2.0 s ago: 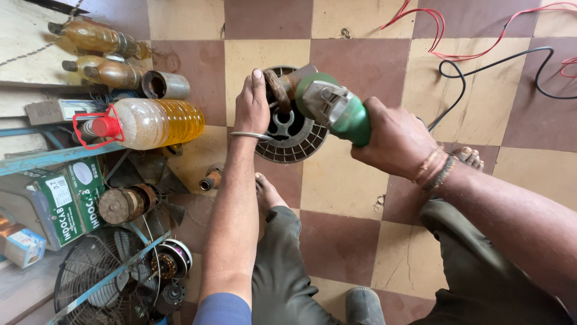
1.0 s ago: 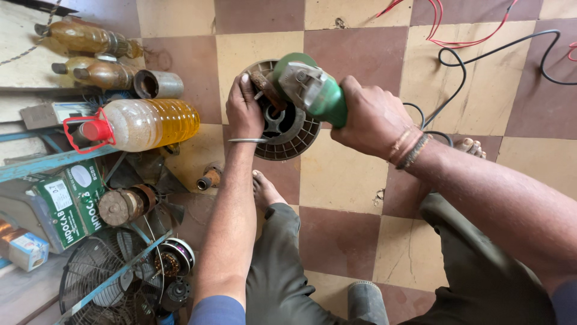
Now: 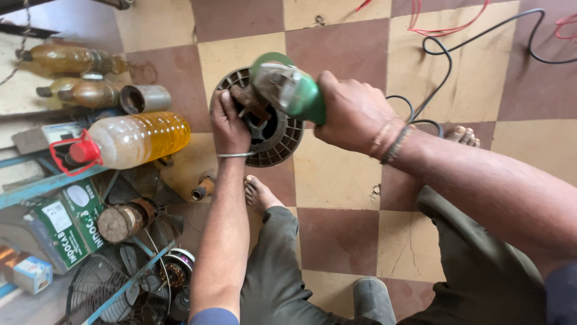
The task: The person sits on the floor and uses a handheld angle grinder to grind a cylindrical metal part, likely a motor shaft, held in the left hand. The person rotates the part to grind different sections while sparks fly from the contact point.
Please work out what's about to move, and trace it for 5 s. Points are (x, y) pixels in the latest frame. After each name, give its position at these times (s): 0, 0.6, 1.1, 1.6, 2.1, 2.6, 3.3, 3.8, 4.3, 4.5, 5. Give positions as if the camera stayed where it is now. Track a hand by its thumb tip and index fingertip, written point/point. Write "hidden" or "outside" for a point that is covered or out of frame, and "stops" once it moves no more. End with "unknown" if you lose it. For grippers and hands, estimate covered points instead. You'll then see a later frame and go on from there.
green angle grinder: (291, 90) (282, 87) (285, 93) (300, 104) (303, 105) (287, 92) (302, 95) (308, 109) (296, 101) (295, 100) (290, 98)
rusty flanged cylindrical metal part: (255, 98) (254, 100) (255, 100) (253, 96) (248, 94) (247, 95) (251, 91) (255, 85) (250, 89) stops
left hand: (225, 93)/(236, 100) (224, 95)/(236, 103) (224, 96)/(236, 104) (223, 94)/(236, 100) (218, 87)/(235, 87) (218, 85)/(238, 84) (220, 82)/(237, 85) stops
right hand: (317, 123)/(329, 93) (317, 116)/(322, 89) (324, 121)/(328, 94) (335, 130)/(342, 104) (332, 134)/(340, 107) (310, 125)/(325, 95) (321, 126)/(333, 99) (327, 136)/(335, 109) (317, 126)/(324, 99) stops

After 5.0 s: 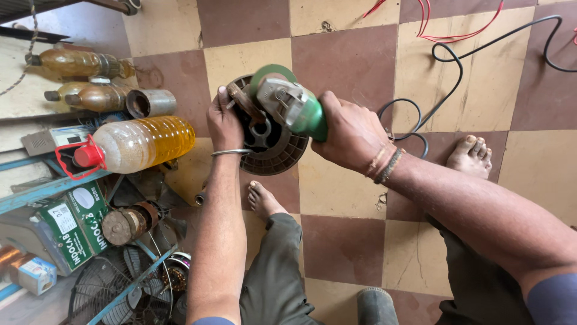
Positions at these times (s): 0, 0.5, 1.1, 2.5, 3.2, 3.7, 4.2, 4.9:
green angle grinder: (293, 107) (295, 108) (314, 110) (364, 99) (361, 104) (322, 138) (308, 139) (307, 144)
rusty flanged cylindrical metal part: (252, 98) (250, 98) (251, 87) (277, 108) (276, 130) (267, 127) stops
left hand: (221, 88)/(242, 93) (220, 88)/(241, 93) (218, 89)/(228, 83) (283, 132)/(247, 102) (240, 119)/(255, 122) (231, 109)/(244, 121) stops
right hand: (317, 136)/(325, 109) (320, 139)/(327, 110) (337, 141)/(345, 113) (376, 135)/(394, 103) (373, 139)/(391, 107) (347, 166)/(349, 134) (334, 165)/(335, 134) (334, 171)/(336, 140)

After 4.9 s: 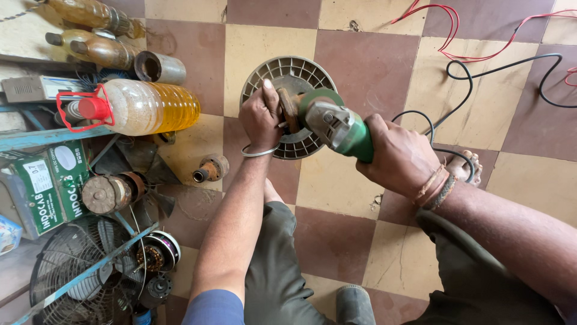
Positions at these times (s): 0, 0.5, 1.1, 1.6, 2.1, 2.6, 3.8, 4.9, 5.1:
green angle grinder: (340, 129) (340, 132) (333, 118) (332, 114) (330, 111) (333, 112) (337, 122) (340, 116) (339, 112)
left hand: (267, 83)/(275, 100) (269, 76)/(276, 95) (268, 73)/(276, 90) (268, 75)/(276, 95) (269, 84)/(275, 103) (267, 85)/(275, 103) (268, 67)/(274, 91) stops
right hand: (363, 158)/(369, 130) (360, 161)/(368, 131) (353, 151)/(363, 122) (353, 149)/(366, 120) (353, 148)/(365, 119) (357, 149)/(369, 121) (358, 156)/(370, 129) (362, 152)/(374, 121) (361, 147)/(375, 119)

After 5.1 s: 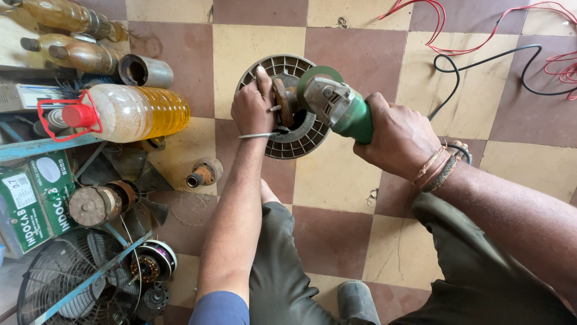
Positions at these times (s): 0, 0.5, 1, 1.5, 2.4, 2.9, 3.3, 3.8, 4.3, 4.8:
green angle grinder: (338, 107) (331, 92) (340, 109) (337, 108) (326, 100) (326, 96) (345, 114) (353, 117) (359, 117) (350, 120)
rusty flanged cylindrical metal part: (288, 100) (293, 107) (292, 106) (291, 106) (289, 108) (288, 109) (293, 107) (295, 106) (296, 113) (297, 114)
left hand: (262, 69)/(272, 90) (263, 81)/(272, 98) (261, 79)/(270, 101) (261, 80)/(270, 99) (260, 81)/(270, 101) (259, 82)/(271, 100) (260, 79)/(270, 99) (260, 82)/(269, 98) (274, 104)/(274, 122) (287, 109)/(279, 128)
right hand: (361, 141)/(374, 112) (353, 129)/(370, 101) (362, 150)/(376, 119) (356, 151)/(373, 117) (349, 136)/(364, 107) (350, 140)/(365, 108) (360, 157)/(375, 125) (362, 161)/(377, 128) stops

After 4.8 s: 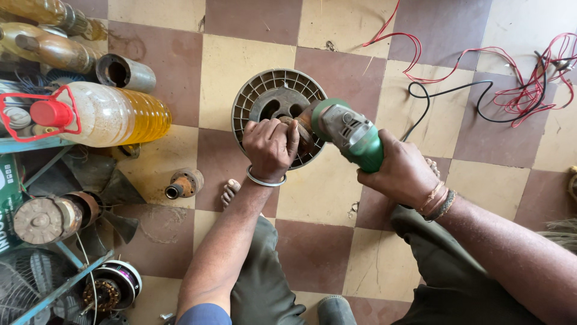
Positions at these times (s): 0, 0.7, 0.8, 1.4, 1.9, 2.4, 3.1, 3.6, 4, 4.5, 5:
green angle grinder: (351, 134) (353, 129) (359, 117) (356, 127) (361, 118) (349, 129) (354, 123) (358, 106) (363, 113) (368, 115) (362, 122)
rusty flanged cylindrical metal part: (304, 125) (305, 118) (305, 115) (306, 116) (306, 118) (302, 116) (304, 118) (303, 114) (306, 117) (303, 108) (309, 112)
left hand: (295, 119)/(285, 137) (291, 110)/(286, 127) (290, 109)/(288, 124) (302, 117)/(290, 138) (306, 124)/(292, 142) (301, 120)/(289, 137) (309, 126)/(290, 144) (308, 122)/(290, 139) (306, 127)/(302, 145) (310, 134)/(302, 134) (319, 138)/(311, 135)
right hand: (363, 173)/(377, 146) (361, 162)/(376, 131) (366, 154)/(383, 130) (365, 161)/(379, 134) (369, 154)/(387, 131) (362, 163)/(376, 134) (365, 160)/(380, 130) (366, 146)/(385, 120) (369, 152)/(386, 125) (373, 153)/(390, 128) (371, 159)/(387, 131)

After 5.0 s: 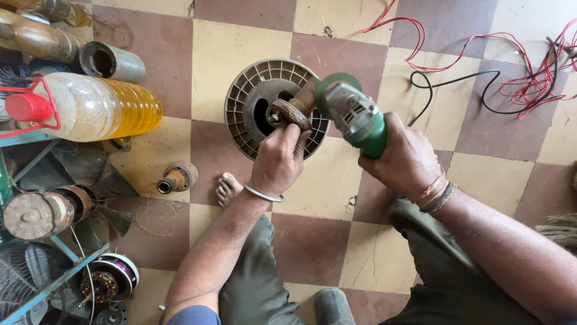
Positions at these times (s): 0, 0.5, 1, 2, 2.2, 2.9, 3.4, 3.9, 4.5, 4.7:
green angle grinder: (355, 116) (351, 115) (357, 108) (353, 114) (359, 109) (359, 111) (347, 115) (348, 105) (359, 96) (358, 93)
left hand: (309, 134)/(301, 131) (299, 121)/(292, 124) (309, 131)/(299, 127) (307, 127)/(297, 127) (312, 136)/(303, 132) (312, 138)/(303, 136) (304, 128)/(298, 126) (311, 139)/(304, 137) stops
right hand: (364, 156)/(382, 126) (358, 153)/(375, 122) (361, 148)/(382, 123) (361, 153)/(378, 123) (366, 147)/(387, 122) (364, 150)/(384, 124) (357, 153)/(373, 121) (357, 144)/(375, 116) (361, 140)/(385, 115) (362, 137)/(384, 110)

